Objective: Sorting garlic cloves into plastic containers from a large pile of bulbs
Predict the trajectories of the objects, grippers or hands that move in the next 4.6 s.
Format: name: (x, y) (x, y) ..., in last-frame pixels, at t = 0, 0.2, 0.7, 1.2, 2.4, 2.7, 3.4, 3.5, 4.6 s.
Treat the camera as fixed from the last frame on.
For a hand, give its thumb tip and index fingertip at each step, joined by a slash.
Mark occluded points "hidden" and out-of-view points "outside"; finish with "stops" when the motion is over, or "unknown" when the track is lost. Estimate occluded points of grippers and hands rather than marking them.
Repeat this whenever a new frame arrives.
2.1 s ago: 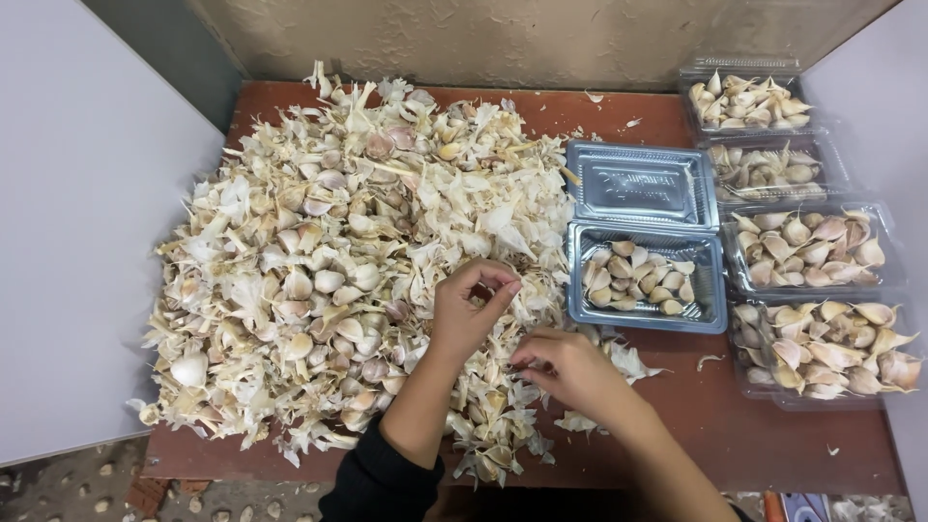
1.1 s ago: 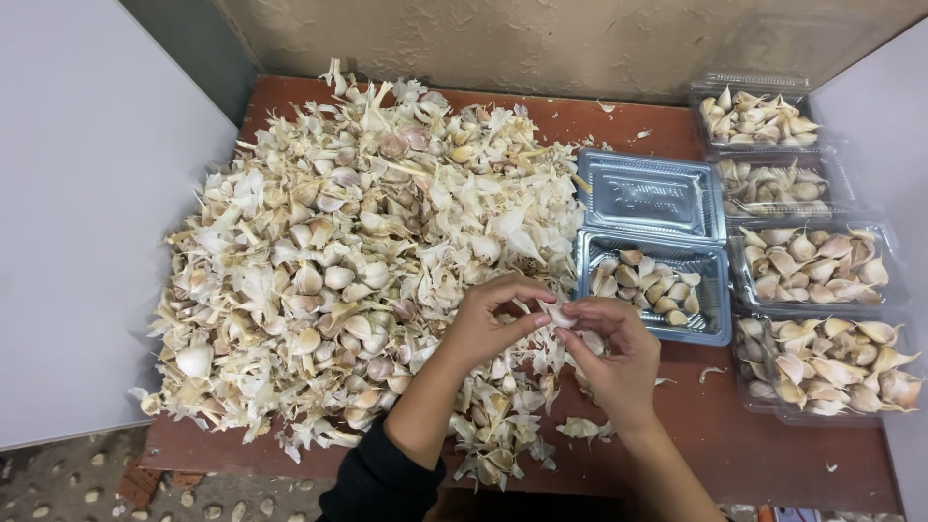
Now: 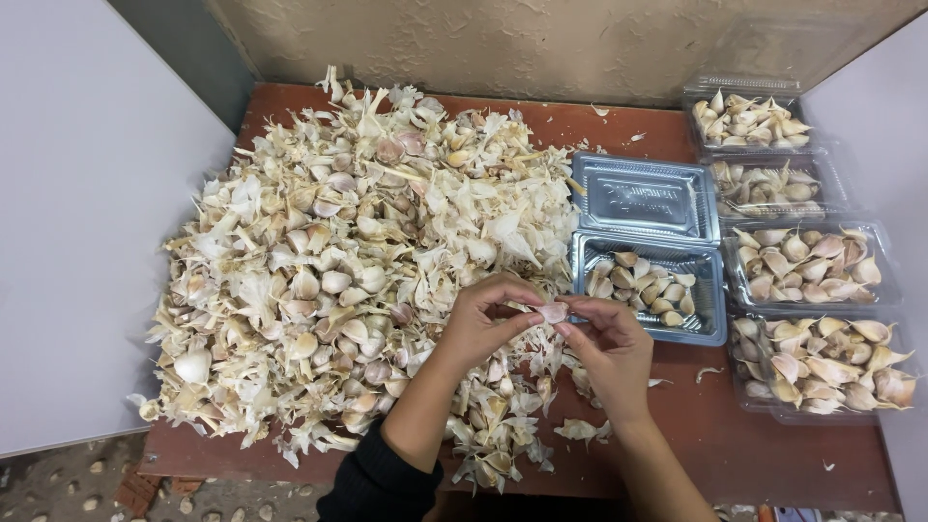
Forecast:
pinkish garlic clove: (552, 312) (552, 315) (557, 326) (615, 268) hidden hidden hidden hidden hidden
plump white garlic clove: hidden hidden hidden (592, 345) (565, 345) (555, 318) (556, 311) (556, 312) hidden
left hand: (544, 319)/(540, 302) (542, 317)/(539, 304) (539, 314)/(541, 307) (538, 306)/(541, 296) (548, 328)/(555, 309) (552, 342)/(547, 303) (536, 312)/(533, 308) stops
right hand: (558, 325)/(575, 309) (570, 320)/(575, 314) (593, 309)/(579, 308) (623, 284)/(625, 261) (559, 354)/(570, 338) (549, 327)/(570, 309) (557, 318)/(570, 307) (558, 319)/(572, 309) (615, 402)/(606, 384)

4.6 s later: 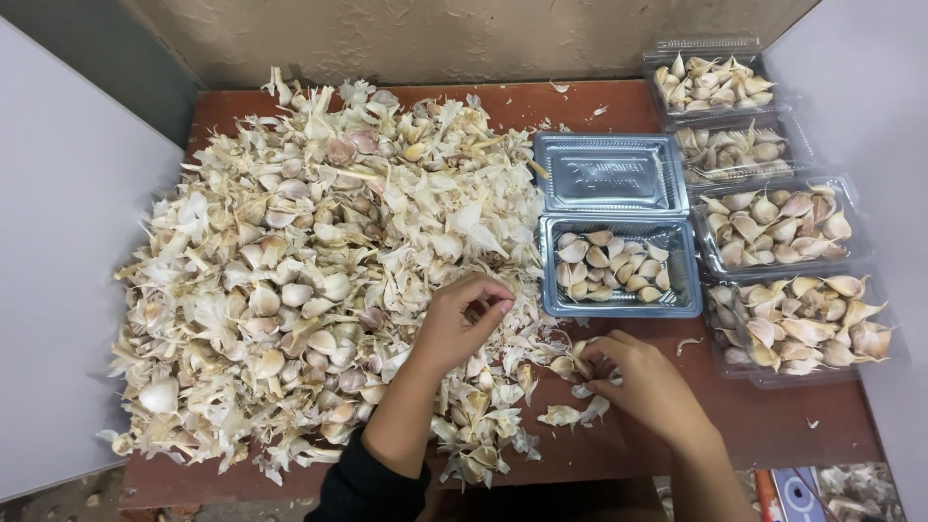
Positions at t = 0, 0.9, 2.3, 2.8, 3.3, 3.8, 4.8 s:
small tan garlic clove: (586, 368) (516, 313) hidden hidden hidden hidden hidden
slender pale garlic clove: hidden hidden hidden hidden (573, 349) (542, 333) (573, 284)
left hand: (509, 306)/(512, 302) (508, 310)/(504, 299) (503, 302)/(504, 296) (504, 302)/(507, 297) (503, 299)/(508, 296) (528, 338)/(532, 316) (506, 307)/(504, 297)
right hand: (595, 385)/(585, 368) (518, 329)/(518, 305) (586, 355)/(567, 337) (577, 350)/(569, 333) (570, 354)/(575, 348) (543, 342)/(547, 337) (578, 276)/(581, 267)

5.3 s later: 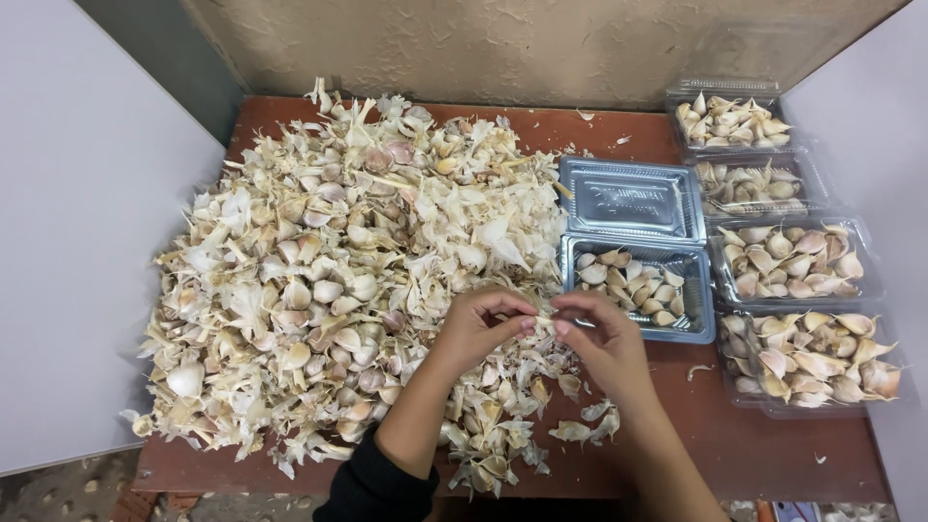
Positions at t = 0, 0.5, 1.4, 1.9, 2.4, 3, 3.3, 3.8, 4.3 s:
cream pointed garlic clove: (570, 386) (570, 386) (545, 343) (539, 322) (535, 324) (551, 311) stops
left hand: (531, 318)/(530, 309) (528, 314)/(526, 306) (547, 352)/(550, 329) (534, 330)/(527, 314) (533, 323)/(529, 318) (531, 315)/(528, 316) (540, 341)/(533, 300) (534, 329)/(531, 298) (537, 329)/(533, 307)
right hand: (558, 327)/(559, 305) (606, 299)/(612, 280) (552, 353)/(557, 331) (542, 338)/(537, 319) (537, 341)/(539, 326) (557, 320)/(549, 303) (552, 325)/(549, 311) (550, 321)/(548, 311) (556, 320)/(552, 293)

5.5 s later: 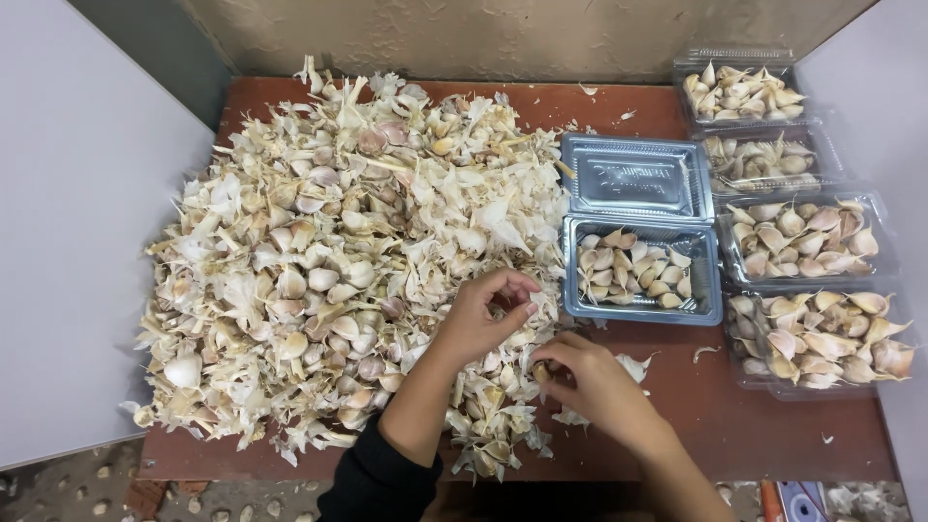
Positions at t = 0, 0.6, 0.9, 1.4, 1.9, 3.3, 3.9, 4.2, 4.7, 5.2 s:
brownish garlic clove: (542, 373) (561, 333) (547, 317) (551, 308) hidden hidden hidden hidden hidden hidden
garlic bulb piece with papery skin: hidden hidden hidden hidden hidden (508, 289) (524, 292) (535, 290) (523, 281) (528, 284)
left hand: (530, 311)/(537, 294) (552, 359)/(551, 325) (549, 329)/(545, 305) (534, 305)/(530, 303) (479, 263)/(490, 259) (451, 254)/(462, 249) (532, 313)/(536, 268) (529, 303)/(531, 282) (498, 269)/(514, 256) (529, 297)/(528, 280)
right hand: (542, 382)/(529, 362) (553, 340)/(560, 321) (549, 321)/(554, 308) (561, 314)/(560, 297) (595, 281)/(596, 252) (514, 328)/(501, 297) (533, 286)/(529, 262) (536, 292)/(531, 268) (541, 279)/(538, 269) (539, 282)/(538, 273)

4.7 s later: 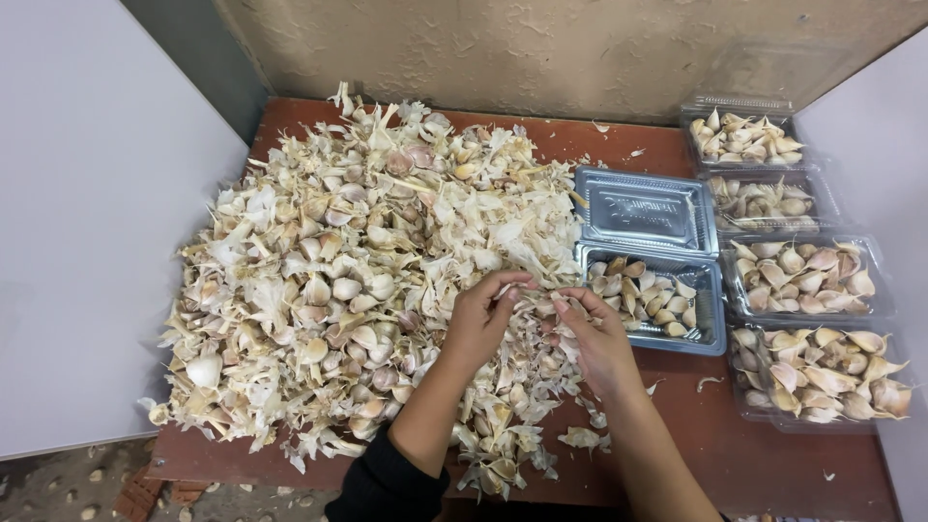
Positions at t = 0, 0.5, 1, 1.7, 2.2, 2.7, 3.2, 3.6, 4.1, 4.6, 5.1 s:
garlic bulb piece with papery skin: (538, 302) (543, 305) (536, 300) (538, 299) (513, 296) (516, 292) (536, 305) (541, 307) (542, 300) (545, 302) (550, 304)
left hand: (515, 289)/(531, 277) (545, 317)/(543, 300) (530, 296)/(530, 278) (533, 302)/(537, 277) (538, 301)/(532, 285) (519, 289)/(515, 277) (540, 308)/(535, 301) (543, 316)/(533, 308) (550, 312)/(538, 293) (543, 309)/(540, 294) (541, 304)/(547, 292)
right hand: (555, 302)/(551, 291) (553, 305)/(552, 296) (551, 321)/(550, 284) (540, 316)/(549, 289) (551, 314)/(540, 295) (548, 321)/(548, 287) (536, 317)/(544, 296) (550, 319)/(551, 299) (542, 316)/(554, 297) (544, 312)/(546, 293) (554, 310)/(549, 291)

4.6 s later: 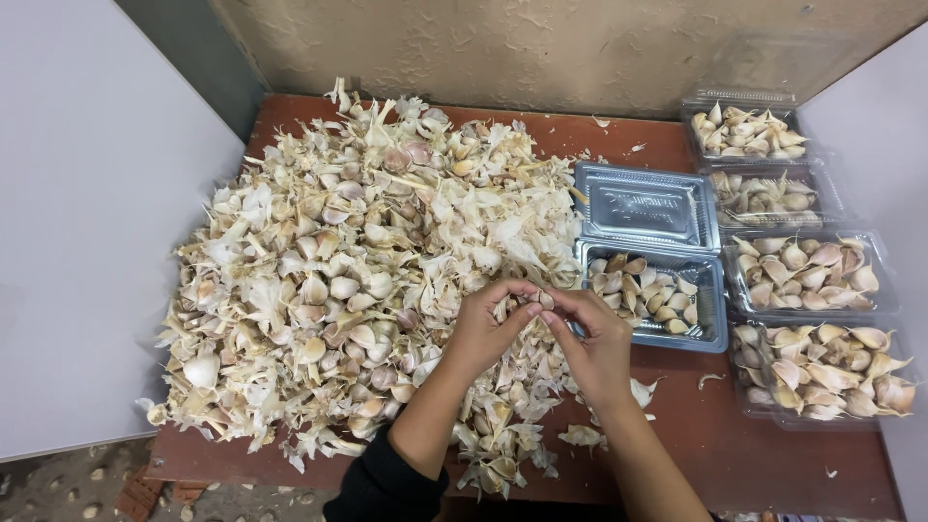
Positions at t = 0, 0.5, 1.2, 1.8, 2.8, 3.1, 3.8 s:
garlic bulb piece with papery skin: (542, 300) (548, 302) (567, 303) (568, 312) hidden hidden hidden
left hand: (541, 307)/(538, 291) (538, 302)/(545, 290) (550, 319)/(546, 305) (553, 322)/(555, 301) (526, 295)/(529, 293) (520, 289)/(528, 290) (508, 283)/(516, 280)
right hand: (541, 310)/(543, 291) (552, 308)/(546, 289) (588, 297)/(573, 295) (571, 321)/(573, 266) (645, 288)/(660, 257) (582, 307)/(578, 282) (598, 298)/(588, 278)

